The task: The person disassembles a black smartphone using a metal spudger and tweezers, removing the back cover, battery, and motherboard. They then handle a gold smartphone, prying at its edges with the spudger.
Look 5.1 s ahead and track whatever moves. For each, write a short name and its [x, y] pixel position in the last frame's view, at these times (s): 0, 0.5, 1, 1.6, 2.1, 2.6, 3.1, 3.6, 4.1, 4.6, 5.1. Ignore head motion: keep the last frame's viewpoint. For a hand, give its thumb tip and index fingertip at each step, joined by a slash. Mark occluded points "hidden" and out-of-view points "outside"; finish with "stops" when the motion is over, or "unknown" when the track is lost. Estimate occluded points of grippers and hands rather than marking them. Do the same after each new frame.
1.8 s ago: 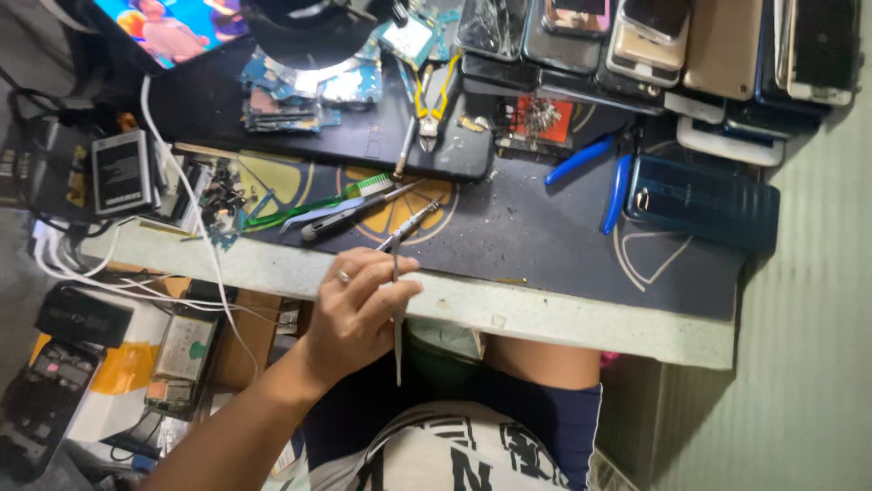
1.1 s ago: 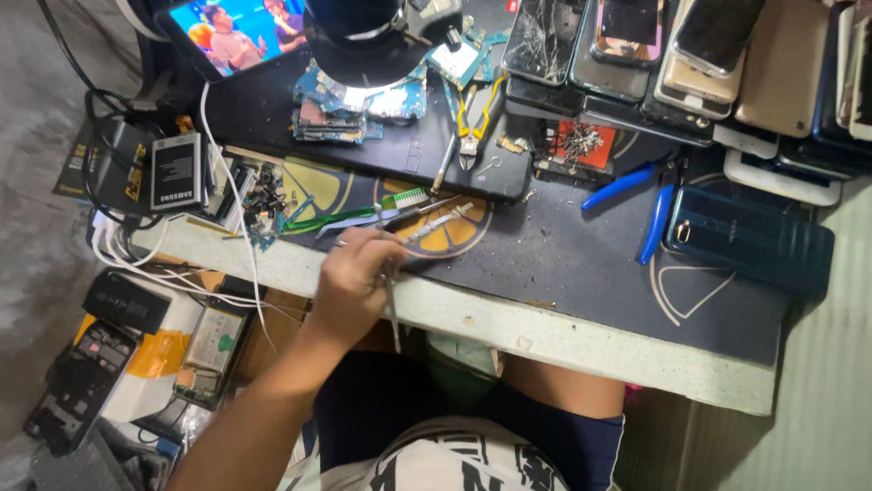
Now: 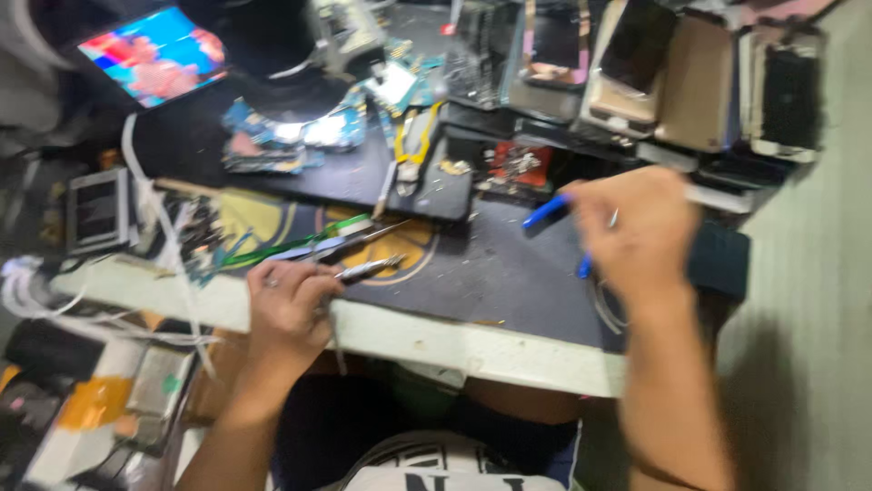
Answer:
metal spudger: [331, 311] [370, 298] [360, 298] [348, 300] [323, 325] [310, 359] [330, 413] [396, 419] [423, 416] [452, 414] [474, 407]
gold smartphone with white front: [698, 85] [698, 85] [698, 85] [704, 88] [584, 220] [470, 266] [473, 275] [474, 297] stops
left hand: [320, 304]/[332, 287] [361, 292]/[375, 275] [347, 296]/[364, 279] [336, 300]/[353, 281] [311, 316]/[321, 302] [314, 343]/[312, 339] [362, 350]/[351, 338] [421, 377]/[422, 380] [453, 369]/[458, 369] [474, 372]/[473, 363] [494, 364]/[491, 363]
right hand: [573, 193]/[578, 198] [784, 133]/[846, 92] [754, 134]/[792, 95] [721, 143]/[715, 111] [624, 255]/[625, 247] [490, 315]/[479, 273] [518, 320]/[500, 298] [493, 339]/[481, 319] [498, 336]/[480, 317] [510, 331]/[490, 314] [507, 329]/[492, 312]

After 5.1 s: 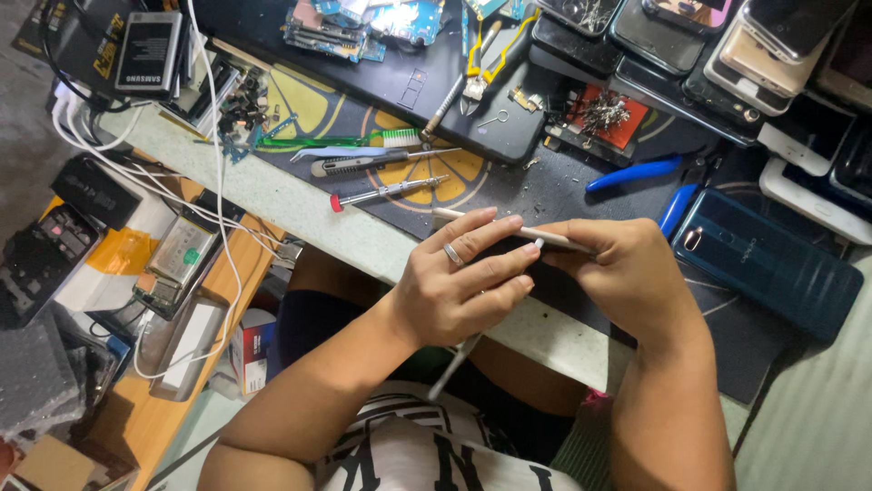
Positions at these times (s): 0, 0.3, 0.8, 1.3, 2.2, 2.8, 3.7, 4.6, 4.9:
metal spudger: [480, 331] [421, 318] [495, 308] [496, 354] [310, 270] [420, 271] [311, 402] [334, 380] [319, 352]
gold smartphone with white front: [515, 235] [511, 244] [520, 242] [506, 250] [453, 260] [504, 245] [456, 270] [478, 252] [442, 250]
left hand: [521, 288]/[517, 285] [481, 291]/[488, 284] [523, 290]/[541, 278] [524, 308]/[533, 292] [368, 257]/[359, 252] [462, 248]/[459, 228] [403, 350]/[380, 304] [424, 330]/[400, 276] [385, 292]/[358, 225]
right hand: [547, 259]/[535, 232] [552, 256]/[538, 219] [560, 255]/[553, 217] [551, 278]/[542, 232] [525, 256]/[526, 204] [552, 259]/[561, 193] [446, 322]/[456, 209] [464, 313]/[474, 196] [454, 299]/[460, 214]

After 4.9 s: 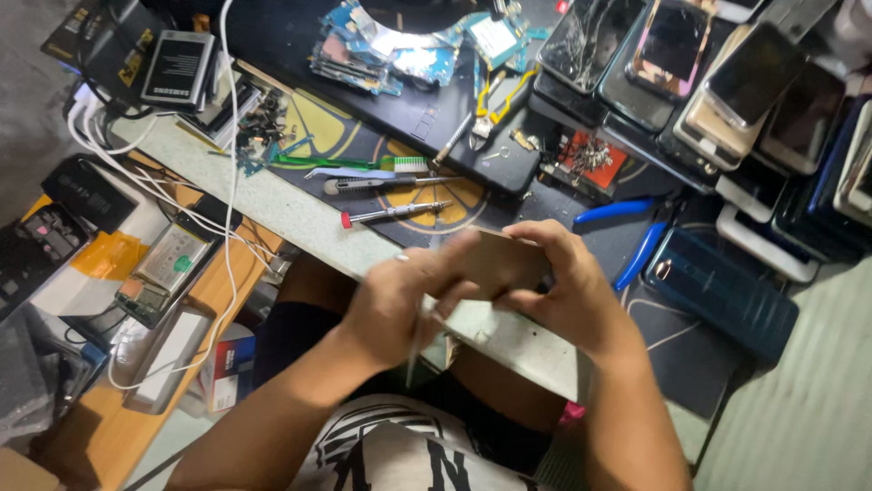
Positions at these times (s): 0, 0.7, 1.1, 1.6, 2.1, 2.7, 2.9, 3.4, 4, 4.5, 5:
metal spudger: [416, 334] [416, 280] [482, 347] [469, 285] [456, 226] hidden hidden hidden hidden hidden [509, 241]
gold smartphone with white front: [493, 262] [503, 264] [558, 237] [570, 241] [538, 274] [544, 268] [538, 266] [536, 257] [544, 258] [545, 256] [554, 261]
SIM ejector pin: [496, 154] [496, 154] [496, 154] [496, 154] [496, 154] [502, 188] [504, 200] [509, 234] [513, 233] [517, 235] hidden
left hand: [461, 290]/[458, 236] [446, 281]/[443, 263] [503, 306]/[516, 291] [406, 249]/[410, 235] [467, 237]/[460, 227] [508, 198]/[502, 193] [508, 206]/[504, 206] [531, 233]/[536, 221] [537, 239]/[545, 220] [545, 239]/[550, 224] [544, 249]/[549, 238]
right hand: [498, 303]/[515, 234] [543, 263]/[578, 212] [544, 270]/[547, 235] [581, 259]/[591, 233] [558, 288]/[558, 263] [550, 283]/[553, 255] [548, 282]/[550, 254] [566, 274]/[566, 248] stops

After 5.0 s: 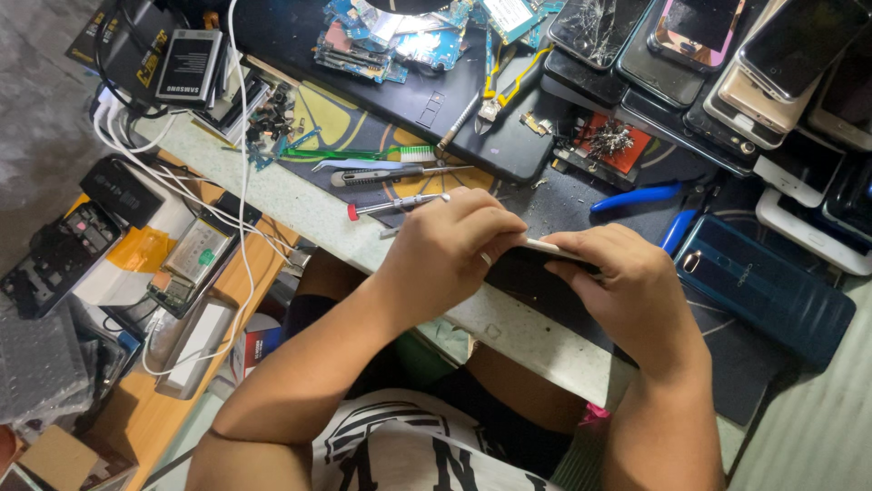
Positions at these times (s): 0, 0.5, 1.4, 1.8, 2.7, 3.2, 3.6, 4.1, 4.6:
gold smartphone with white front: [534, 251] [536, 251] [542, 240] [560, 260] [525, 264] [520, 268] [540, 296] [492, 331] [537, 334]
small SIM card tray: hidden hidden hidden hidden [433, 180] [453, 239] [472, 251] [429, 294] [490, 293]
left hand: [512, 237]/[515, 224] [506, 231]/[516, 224] [513, 187]/[538, 178] [527, 240]/[538, 231] [415, 219]/[423, 198] [427, 246]/[429, 238] [441, 266]/[451, 252] [407, 301]/[404, 298] [461, 299]/[464, 296]
right hand: [550, 268]/[551, 238] [557, 270]/[555, 241] [558, 256]/[559, 229] [569, 272]/[571, 240] [545, 285]/[541, 252] [542, 291]/[540, 259] [548, 316]/[545, 286] [504, 349]/[495, 317] [555, 357]/[542, 327]

